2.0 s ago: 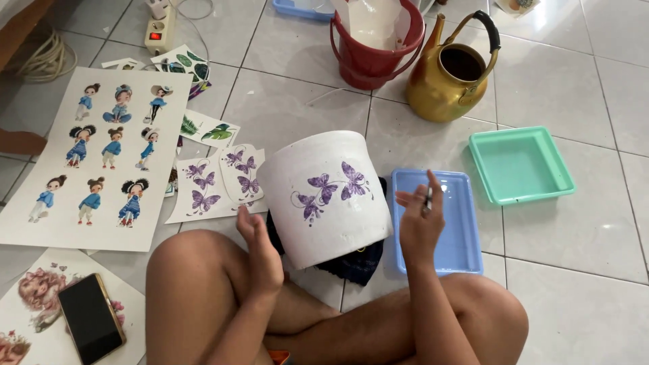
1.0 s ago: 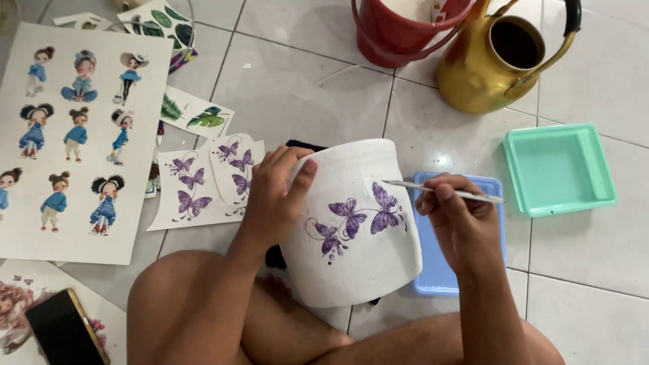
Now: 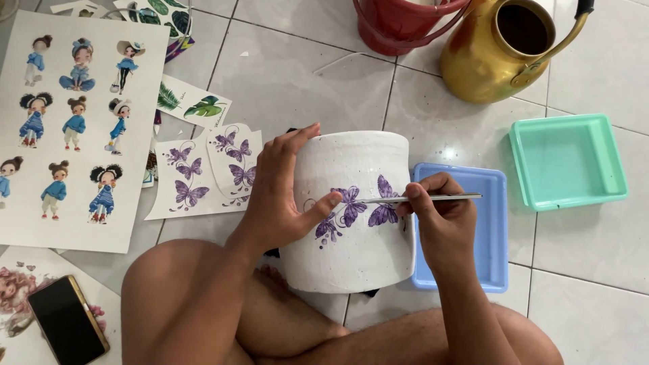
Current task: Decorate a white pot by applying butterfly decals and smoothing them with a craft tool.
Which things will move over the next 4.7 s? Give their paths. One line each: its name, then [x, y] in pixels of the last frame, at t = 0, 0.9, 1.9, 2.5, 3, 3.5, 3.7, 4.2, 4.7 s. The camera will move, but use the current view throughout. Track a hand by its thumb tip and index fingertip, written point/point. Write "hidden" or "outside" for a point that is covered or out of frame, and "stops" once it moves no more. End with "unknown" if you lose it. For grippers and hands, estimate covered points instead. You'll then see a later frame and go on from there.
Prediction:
white pot with purple butterflies: [347, 212] [349, 210] [350, 201] [351, 197] [350, 198] [350, 201] stops
silver craft knife: [419, 199] [416, 195] [422, 193] [432, 198] [436, 202] [445, 201] [428, 204] stops
right hand: [412, 187]/[412, 197] [406, 184]/[408, 195] [421, 178]/[416, 193] [434, 183]/[427, 200] [437, 188]/[431, 203] [446, 186]/[442, 201] [426, 187]/[424, 202] [415, 189]/[416, 203] [422, 186]/[420, 202]

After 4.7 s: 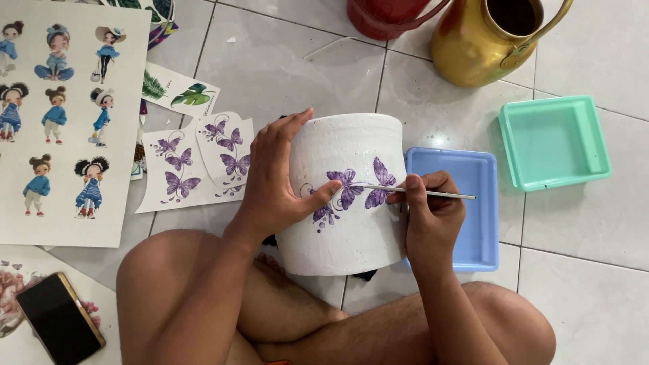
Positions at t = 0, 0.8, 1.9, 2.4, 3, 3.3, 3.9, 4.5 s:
white pot with purple butterflies: [342, 195] [341, 194] [344, 213] [343, 212] [342, 212] [342, 212] [346, 189] [348, 182]
silver craft knife: [418, 192] [422, 194] [424, 186] [422, 178] [428, 180] [430, 181] [450, 194] [405, 225]
left hand: [339, 189]/[309, 112] [339, 189]/[310, 111] [360, 228]/[312, 130] [358, 228]/[308, 131] [358, 226]/[307, 131] [357, 226]/[307, 131] [364, 199]/[318, 108] [371, 186]/[310, 97]
right hand: [413, 173]/[411, 190] [421, 176]/[417, 192] [404, 179]/[419, 187] [402, 172]/[416, 180] [411, 171]/[421, 181] [413, 170]/[423, 181] [441, 190]/[433, 179] [394, 219]/[399, 202]

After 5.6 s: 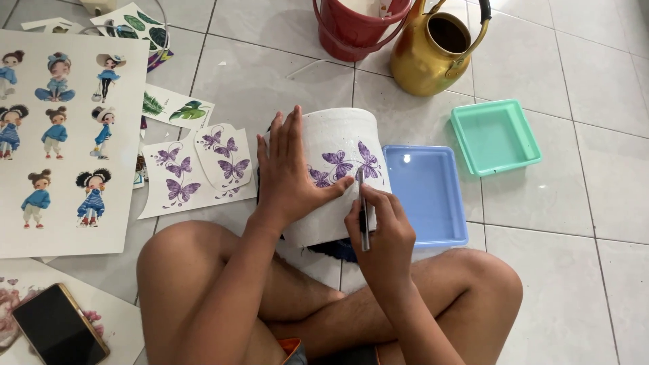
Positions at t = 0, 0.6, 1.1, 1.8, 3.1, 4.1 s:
silver craft knife: [363, 210] [356, 214] [363, 221] [374, 231] [394, 198] [396, 202]
right hand: [356, 203]/[361, 191] [349, 215]/[355, 196] [358, 220]/[358, 202] [368, 228]/[367, 214] [385, 198]/[378, 187] [389, 198]/[383, 190]

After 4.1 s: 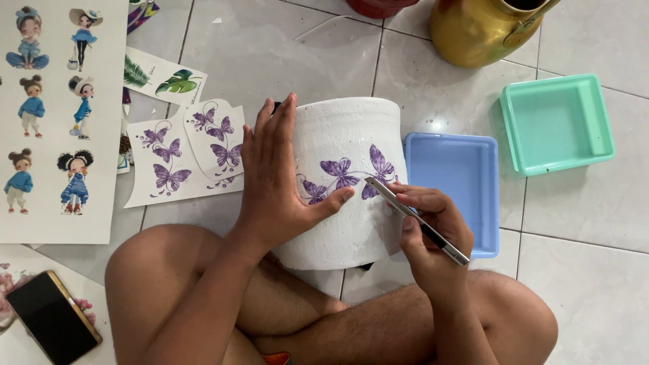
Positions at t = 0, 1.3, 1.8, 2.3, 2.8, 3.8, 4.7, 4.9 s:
silver craft knife: [417, 220] [407, 222] [381, 243] [469, 200] [425, 196] [423, 203] [425, 164] [422, 157]
left hand: [353, 192]/[293, 102] [354, 188]/[354, 182] [338, 181]/[352, 178] [337, 176]/[336, 142] [344, 194]/[319, 118] stops
right hand: [408, 213]/[402, 203] [398, 218]/[393, 204] [373, 237]/[370, 224] [451, 194]/[450, 181] [406, 188]/[412, 195] [406, 196]/[416, 201] [405, 170]/[411, 169] [404, 167]/[408, 164]

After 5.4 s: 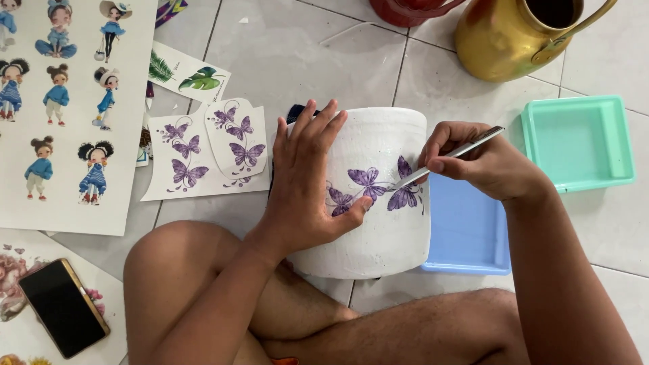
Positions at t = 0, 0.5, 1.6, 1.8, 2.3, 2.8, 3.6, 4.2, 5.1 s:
white pot with purple butterflies: [357, 193] [360, 207] [354, 227] [350, 243] [351, 229] [351, 212] [351, 184] [352, 179] [360, 194]
silver craft knife: [447, 158] [456, 161] [425, 236] [436, 247] [430, 249] [403, 237] [408, 227] [400, 215] [419, 258]
left hand: [368, 199]/[345, 119] [364, 192]/[338, 115] [360, 183]/[343, 116] [364, 188]/[371, 153] [372, 210]/[371, 170] [376, 214]/[374, 179] [376, 205]/[376, 161] [376, 204]/[373, 165] [368, 194]/[377, 147]
right hand: [427, 165]/[431, 166] [433, 161]/[438, 165] [400, 230]/[409, 231] [414, 231]/[418, 230] [420, 239]/[419, 221] [395, 229]/[399, 212] [402, 223]/[409, 207] [390, 213]/[392, 199] [415, 249]/[416, 236]

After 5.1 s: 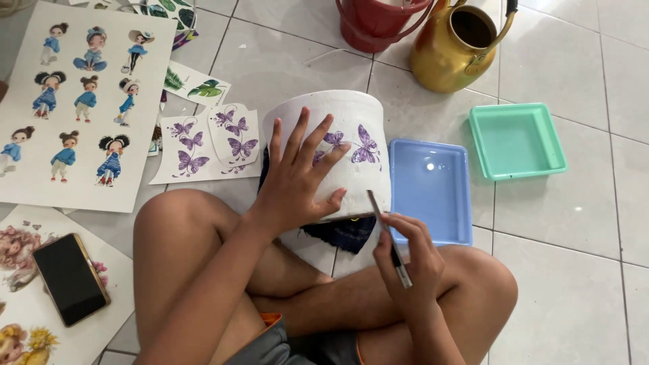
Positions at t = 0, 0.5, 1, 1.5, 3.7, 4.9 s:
white pot with purple butterflies: [328, 156] [331, 171] [318, 170] [330, 187] [330, 187] [290, 222]
silver craft knife: [389, 238] [417, 238] [412, 264] [440, 273] hidden [382, 199]
left hand: [345, 189]/[350, 147] [346, 208]/[344, 177] [333, 188]/[338, 193] [365, 272]/[367, 263] outside [322, 293]/[310, 237]
right hand: [386, 232]/[385, 219] [418, 233]/[415, 220] [414, 254]/[407, 238] [435, 265]/[422, 244] outside [362, 204]/[366, 206]

